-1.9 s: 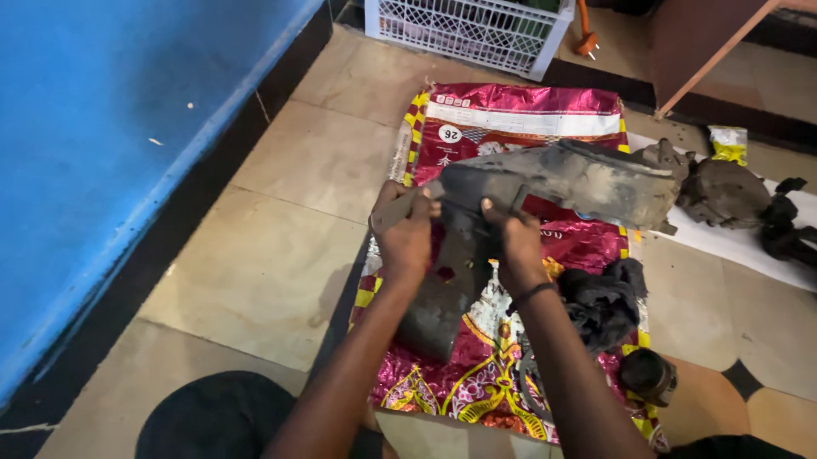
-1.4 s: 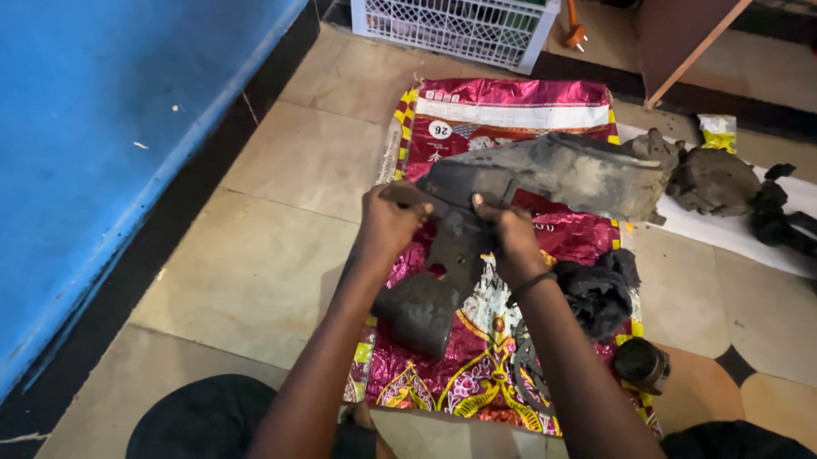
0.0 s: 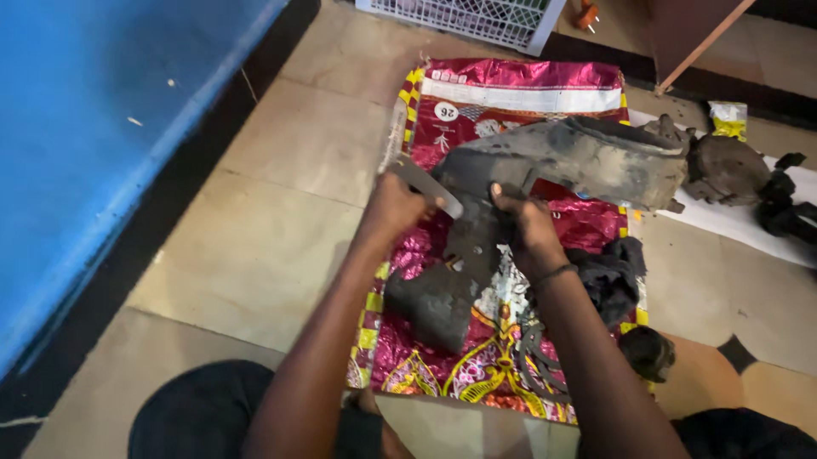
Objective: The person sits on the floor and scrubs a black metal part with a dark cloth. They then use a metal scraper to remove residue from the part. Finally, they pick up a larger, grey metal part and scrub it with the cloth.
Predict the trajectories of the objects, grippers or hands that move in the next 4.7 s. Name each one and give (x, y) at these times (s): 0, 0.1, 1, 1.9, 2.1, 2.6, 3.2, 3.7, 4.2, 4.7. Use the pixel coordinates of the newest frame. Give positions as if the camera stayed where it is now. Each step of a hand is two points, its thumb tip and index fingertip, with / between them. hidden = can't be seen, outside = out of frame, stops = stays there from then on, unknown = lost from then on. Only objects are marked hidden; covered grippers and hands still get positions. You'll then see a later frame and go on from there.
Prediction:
flat metal scraper: (426, 186) (429, 189) (429, 181) (454, 193) (434, 187) (440, 182) (452, 182) (443, 172) (463, 173) (475, 169)
large grey and black angled metal part: (513, 176) (516, 178) (535, 170) (518, 165) (518, 166) (512, 162) (523, 166) (531, 148) (522, 153) (523, 157)
left hand: (441, 199)/(438, 195) (440, 201)/(436, 195) (447, 183)/(444, 178) (465, 194)/(460, 201) (454, 192)/(449, 199) (460, 189)/(447, 186) (469, 188)/(462, 191) (460, 173)/(460, 179) (481, 176)/(481, 181) (492, 177)/(489, 180)
right hand: (496, 190)/(487, 190) (497, 192)/(488, 193) (526, 184)/(506, 188) (501, 184)/(495, 185) (503, 185)/(496, 185) (494, 184)/(487, 184) (502, 188)/(497, 194) (531, 168)/(529, 186) (521, 170)/(520, 185) (525, 177)/(517, 189)

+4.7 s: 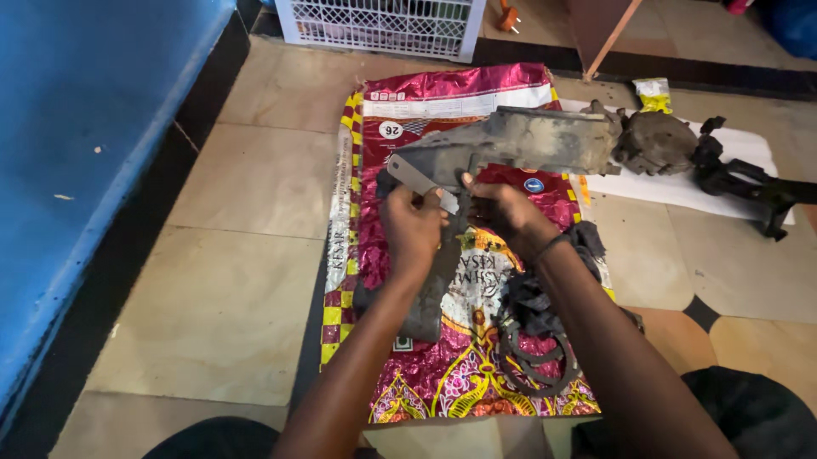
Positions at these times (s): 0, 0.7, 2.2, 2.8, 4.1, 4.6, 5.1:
flat metal scraper: (421, 184) (403, 189) (435, 202) (448, 212) (433, 204) (416, 201) (422, 208)
left hand: (439, 189)/(437, 192) (421, 192)/(422, 195) (449, 206)/(450, 197) (447, 224)/(466, 199) (452, 213)/(452, 208) (440, 211)/(440, 205) (441, 217)/(439, 215)
right hand: (471, 181)/(466, 195) (468, 183)/(466, 200) (469, 188)/(457, 201) (465, 187)/(467, 202) (464, 193)/(454, 203) (459, 191)/(453, 207) (456, 195)/(447, 212)

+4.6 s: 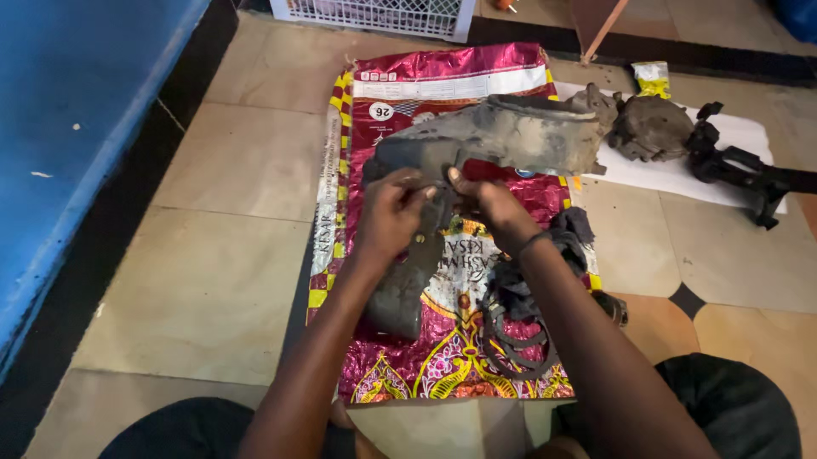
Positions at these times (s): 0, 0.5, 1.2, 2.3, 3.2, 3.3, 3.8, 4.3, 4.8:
flat metal scraper: (411, 182) (416, 190) (415, 200) (383, 178) (388, 178) (420, 189) (383, 173) (385, 177) (419, 200)
large grey and black angled metal part: (452, 156) (452, 158) (453, 161) (479, 169) (466, 163) (461, 160) (466, 162) (459, 163) (455, 162)
left hand: (435, 194)/(435, 188) (435, 200)/(434, 198) (430, 211)/(430, 205) (402, 184)/(395, 190) (407, 182)/(405, 185) (427, 187)/(424, 185) (406, 184)/(403, 179) (406, 192)/(399, 191) (423, 206)/(410, 202)
right hand: (456, 175)/(449, 191) (453, 179)/(443, 196) (454, 179)/(449, 200) (472, 184)/(458, 192) (463, 182)/(453, 198) (456, 182)/(446, 197) (462, 182)/(451, 195) (455, 183)/(445, 204) (449, 180)/(439, 199)

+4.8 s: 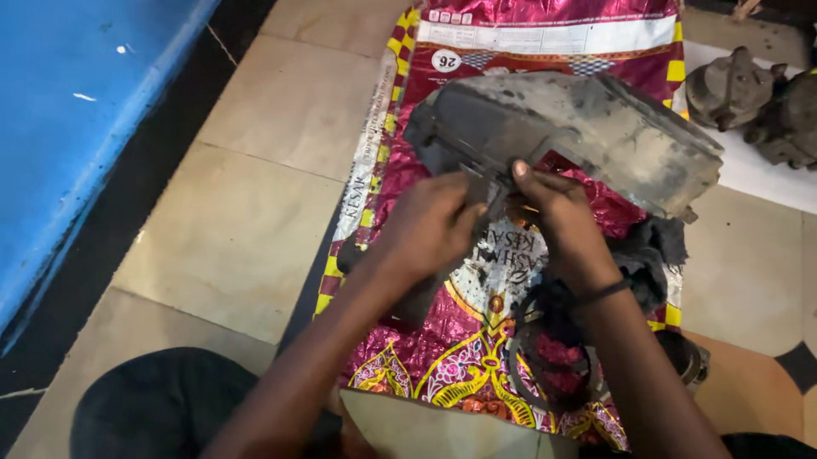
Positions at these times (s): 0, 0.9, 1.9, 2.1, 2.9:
flat metal scraper: (476, 191) (422, 145) (392, 137) (408, 145) (435, 160)
left hand: (480, 200)/(465, 193) (443, 167)/(435, 160) (416, 152)/(411, 148) (422, 162)/(419, 152) (443, 182)/(441, 171)
right hand: (519, 168)/(502, 188) (522, 169)/(508, 182) (511, 171)/(504, 177) (510, 173)/(503, 181) (503, 170)/(498, 170)

